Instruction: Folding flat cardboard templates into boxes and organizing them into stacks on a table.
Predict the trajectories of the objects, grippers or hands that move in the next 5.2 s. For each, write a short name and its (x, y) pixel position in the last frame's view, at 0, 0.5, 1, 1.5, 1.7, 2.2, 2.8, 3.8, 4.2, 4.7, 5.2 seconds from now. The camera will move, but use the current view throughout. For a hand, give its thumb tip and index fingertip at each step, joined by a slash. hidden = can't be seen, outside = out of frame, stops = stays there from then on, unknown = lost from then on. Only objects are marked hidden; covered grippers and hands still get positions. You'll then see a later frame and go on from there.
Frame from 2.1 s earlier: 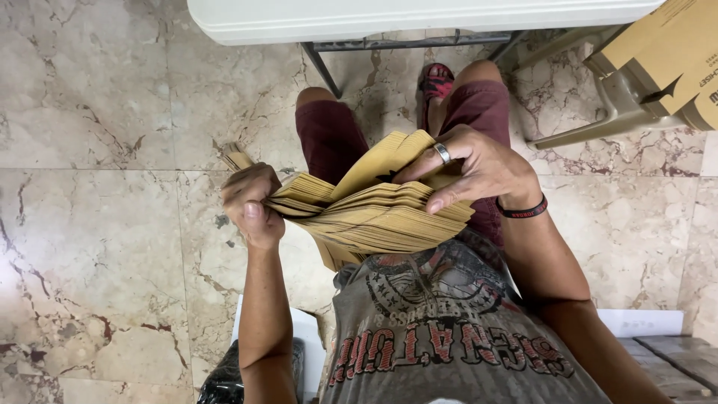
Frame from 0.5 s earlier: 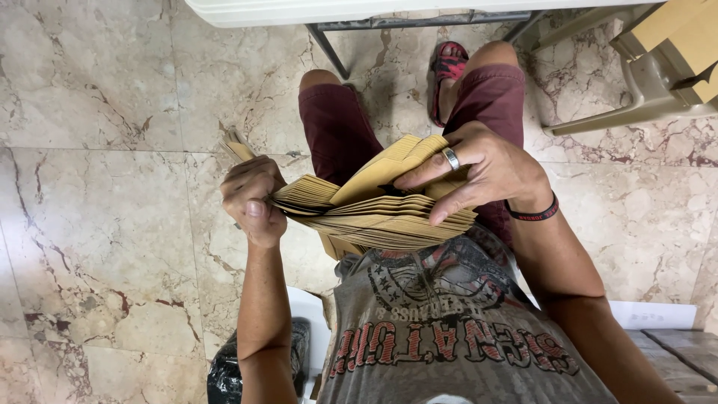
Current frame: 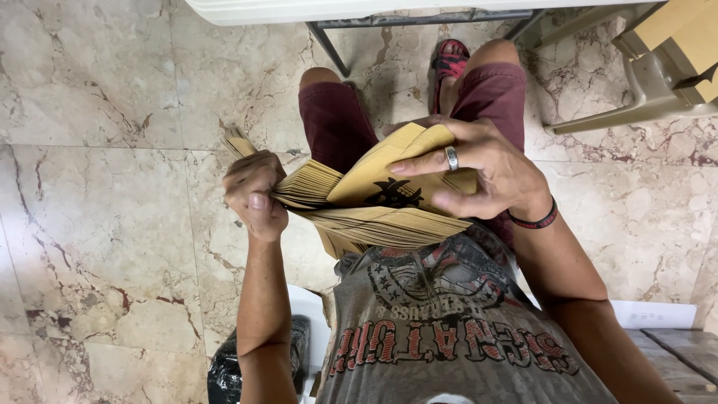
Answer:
left hand: (256, 197)/(277, 201) (260, 193)/(272, 200) (263, 188)/(272, 198) (267, 189)/(274, 197) (268, 189)/(274, 197) (270, 189)/(274, 198) (272, 191)/(276, 199) (276, 189)/(279, 197) (278, 189)/(280, 197) stops
right hand: (426, 206)/(392, 173) (425, 222)/(401, 167) (438, 178)/(387, 168) (414, 217)/(391, 165) (417, 216)/(392, 164) (402, 172)/(395, 145) (409, 227)/(387, 168) (405, 241)/(380, 172) (406, 226)/(385, 170) (393, 189)/(387, 167) (401, 246)/(374, 176)

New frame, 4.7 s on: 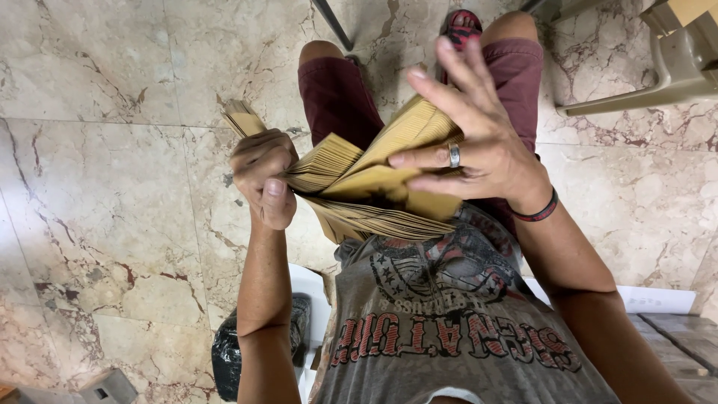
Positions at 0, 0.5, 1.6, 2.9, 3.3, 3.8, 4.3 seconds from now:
right hand: (397, 178)/(392, 155) (405, 240)/(378, 165) (388, 168)/(372, 161) (405, 227)/(378, 162) (404, 222)/(379, 163) (405, 218)/(382, 163) (399, 174)/(375, 168)

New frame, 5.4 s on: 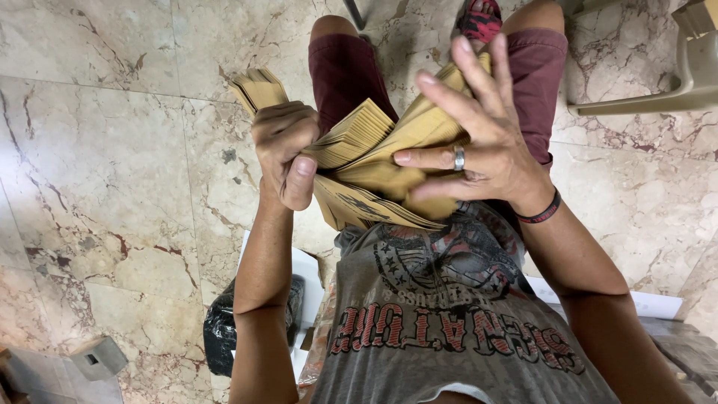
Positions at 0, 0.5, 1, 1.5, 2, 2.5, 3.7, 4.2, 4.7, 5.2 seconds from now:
stack of flat brown cardboard box templates: (370, 159) (370, 159) (370, 159) (370, 161) (381, 155) (401, 129) (455, 123) (391, 179) (402, 154) (424, 131)
left hand: (309, 159)/(299, 158) (311, 156)/(303, 158) (314, 166)/(303, 164) (315, 173)/(303, 168) (332, 138)/(313, 146) (397, 108)/(372, 28) (439, 95)/(434, 83) (418, 194)/(463, 187) (352, 138)/(335, 93) (360, 173)/(356, 131)
right hand: (404, 198)/(394, 153) (404, 247)/(384, 165) (409, 228)/(386, 165) (411, 225)/(388, 168) (410, 183)/(420, 152) (409, 205)/(415, 205) outside (425, 149)/(413, 97) (407, 83)/(433, 85) (472, 107)/(432, 71)

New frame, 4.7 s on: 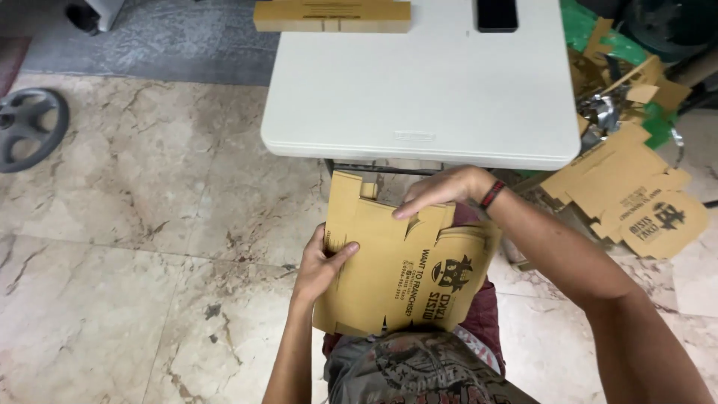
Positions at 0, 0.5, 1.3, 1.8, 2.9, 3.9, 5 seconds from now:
stack of flat brown cardboard box templates: (393, 264) (407, 243) (404, 103) (400, 107) (393, 112) (399, 158) (419, 14)
left hand: (358, 251)/(346, 226) (365, 274)/(359, 253) (345, 168)/(341, 89) (331, 146)/(345, 104) (331, 147)/(329, 105) (349, 175)/(339, 173) (352, 56)/(338, 23)
right hand: (394, 215)/(409, 222) (432, 219)/(408, 207) (438, 75)/(443, 69) (450, 97)/(475, 93) (461, 134)/(459, 97) (522, 140)/(516, 158) (480, 42)/(488, 8)

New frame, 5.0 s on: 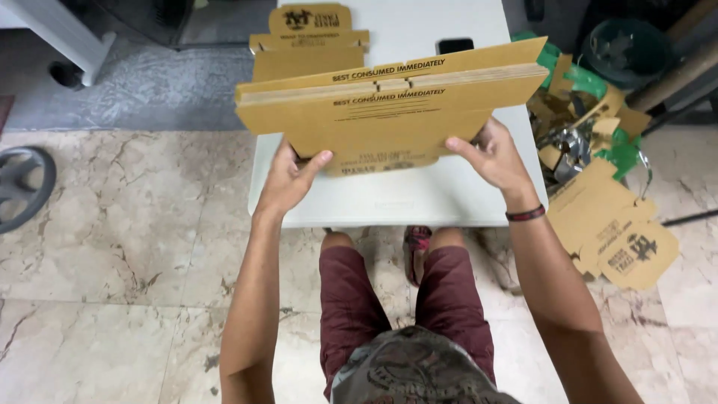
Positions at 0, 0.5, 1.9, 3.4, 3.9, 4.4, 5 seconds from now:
stack of flat brown cardboard box templates: (387, 118) (385, 87) (329, 18) (299, 49) (287, 38) (290, 39) (322, 41)
left hand: (329, 155)/(314, 124) (327, 115)/(308, 96) (262, 25)/(268, 14) (311, 110)/(305, 70) (304, 94)/(293, 50) (297, 284)/(311, 267) (245, 46)/(251, 50)
right hand: (445, 141)/(449, 112) (445, 93)/(459, 82) (399, 15)/(396, 10) unknown

